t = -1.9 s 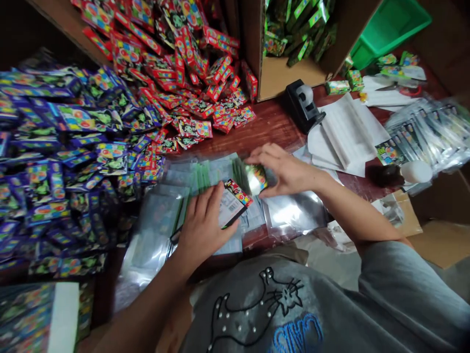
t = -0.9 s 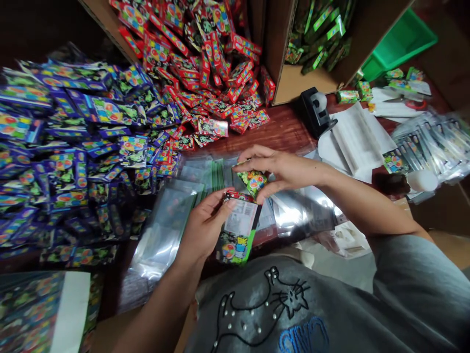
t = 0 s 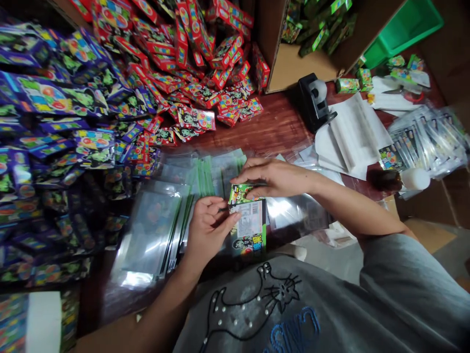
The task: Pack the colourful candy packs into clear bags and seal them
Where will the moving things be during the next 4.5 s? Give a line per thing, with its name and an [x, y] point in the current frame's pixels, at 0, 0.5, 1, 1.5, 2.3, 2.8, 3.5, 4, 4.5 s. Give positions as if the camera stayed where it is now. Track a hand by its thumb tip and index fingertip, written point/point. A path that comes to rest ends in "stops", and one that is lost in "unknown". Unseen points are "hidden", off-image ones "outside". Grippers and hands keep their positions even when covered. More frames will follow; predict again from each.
black and green printed candy bag: [248, 227] [253, 233] [244, 240] [247, 246] [257, 256] [253, 242] hidden hidden [250, 229]
green candy pack: [243, 193] [252, 199] [236, 213] hidden hidden hidden hidden hidden hidden
white sticker sheet: hidden hidden hidden hidden hidden hidden [341, 150] [331, 144] [323, 178]
left hand: [241, 214]/[220, 202] [248, 219]/[228, 212] [231, 224]/[218, 213] [228, 218]/[222, 217] [247, 224]/[241, 221] [242, 218]/[238, 217] unknown
right hand: [247, 198]/[233, 191] [257, 202]/[240, 207] [246, 224]/[238, 212] [254, 224]/[250, 214] [260, 227]/[262, 220] [277, 210]/[271, 197] [377, 114]/[338, 132] [316, 179]/[310, 166] [312, 180]/[317, 174]

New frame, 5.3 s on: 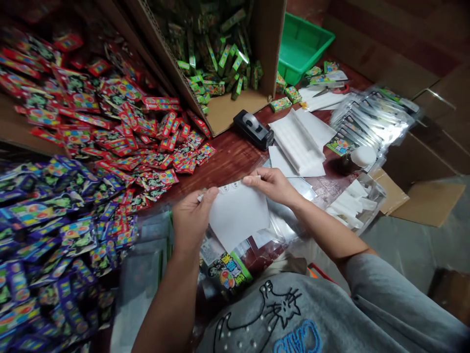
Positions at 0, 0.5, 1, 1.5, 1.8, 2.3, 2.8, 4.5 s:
black and green printed candy bag: [224, 269] [224, 269] [224, 269] [215, 265] [207, 285] [207, 307] [220, 313] [224, 288]
white sticker sheet: [238, 213] [237, 211] [244, 206] [238, 201] stops
left hand: [217, 188]/[213, 197] [216, 190]/[212, 190] [227, 180]/[224, 183] [197, 243]/[199, 238] [190, 253]/[196, 251] [201, 267]/[206, 254] [211, 277]/[212, 265] [214, 287]/[205, 277]
right hand: [239, 182]/[250, 187] [250, 180]/[253, 180] [251, 176]/[253, 177] [234, 202]/[219, 174] [203, 243]/[182, 204] [226, 255]/[200, 242] [237, 275]/[203, 292] [227, 242]/[231, 192]

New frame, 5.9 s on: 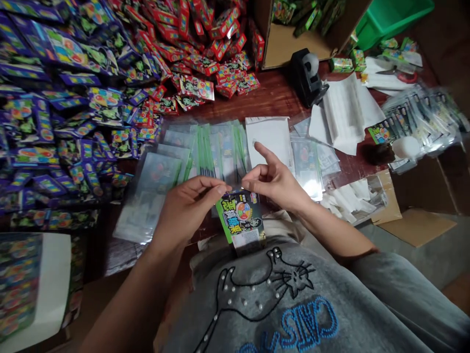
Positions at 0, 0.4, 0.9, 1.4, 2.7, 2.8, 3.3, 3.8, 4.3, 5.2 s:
black and green printed candy bag: [242, 219] [244, 218] [237, 226] outside hidden hidden hidden hidden hidden hidden
black and green printed candy bag: hidden hidden hidden hidden hidden hidden hidden hidden [197, 182] [214, 192]
black and green printed candy bag: hidden hidden hidden hidden hidden hidden hidden hidden [167, 175] [192, 176]
left hand: [227, 188]/[224, 190] [232, 201]/[228, 199] [224, 205]/[225, 200] outside [182, 200]/[149, 184] [188, 195]/[149, 177] [55, 251]/outside outside [198, 199]/[189, 190] [208, 189]/[200, 170]
right hand: [240, 190]/[253, 145] [255, 197]/[249, 177] [236, 201]/[229, 197] [112, 222]/[70, 187] unknown

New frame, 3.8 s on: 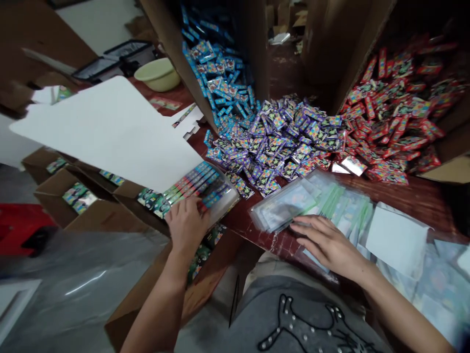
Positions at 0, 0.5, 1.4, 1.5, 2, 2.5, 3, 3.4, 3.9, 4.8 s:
black and green printed candy bag: hidden [319, 217] [347, 239] [350, 248] [343, 254] [351, 263] [351, 267] [346, 249] [346, 242] [351, 257]
black and green printed candy bag: hidden [307, 200] [317, 212] stops
purple candy pack: hidden hidden [400, 238] [403, 245] [391, 243] hidden hidden hidden hidden hidden
left hand: [211, 206]/[203, 201] [311, 228]/[311, 218] [349, 235]/[344, 217] [350, 240]/[345, 220] [356, 242]/[347, 222] [364, 230]/[351, 214] [373, 238]/[357, 218] [367, 240]/[349, 224] [344, 264]/[345, 219] [336, 259]/[378, 247]
right hand: [301, 240]/[290, 227] [329, 217]/[332, 206] [380, 244]/[369, 230] [387, 241]/[371, 235] [379, 233]/[372, 234] [383, 228]/[376, 231] [356, 238]/[359, 235] [378, 244]/[369, 236] [369, 242]/[362, 237] [374, 265]/[373, 261]

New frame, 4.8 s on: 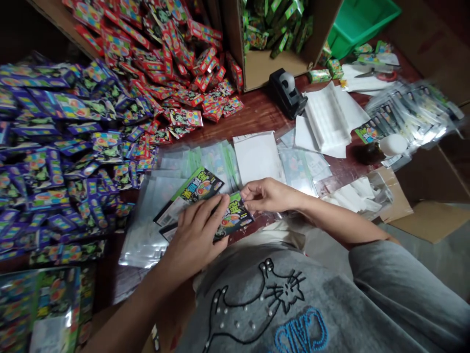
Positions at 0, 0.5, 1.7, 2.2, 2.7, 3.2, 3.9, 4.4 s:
black and green printed candy bag: [224, 220] [226, 215] [236, 222] [249, 222] [257, 218] [235, 215] [229, 211] [231, 213]
purple candy pack: hidden hidden [274, 186] [274, 186] [274, 186] [274, 186] [262, 192] [272, 206]
left hand: [223, 228]/[229, 196] [223, 225]/[227, 192] [233, 230]/[243, 204] [247, 231]/[266, 207] [253, 229]/[263, 201] [234, 226]/[235, 194] [230, 222]/[226, 188] [229, 225]/[229, 191]
right hand: [242, 208]/[242, 204] [252, 203]/[246, 199] [248, 221]/[245, 222] [256, 228]/[256, 226] [276, 222]/[277, 219] [289, 194]/[276, 173] [267, 206]/[258, 181] [280, 219]/[262, 198]

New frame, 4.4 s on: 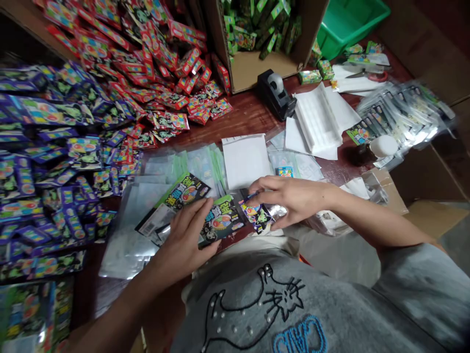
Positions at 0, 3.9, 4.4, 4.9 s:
black and green printed candy bag: [215, 222] hidden hidden [252, 248]
blue candy pack: [284, 174] [210, 181] [226, 198] [241, 214]
right hand: [265, 227]/[247, 206] [220, 189]/[212, 172] unknown

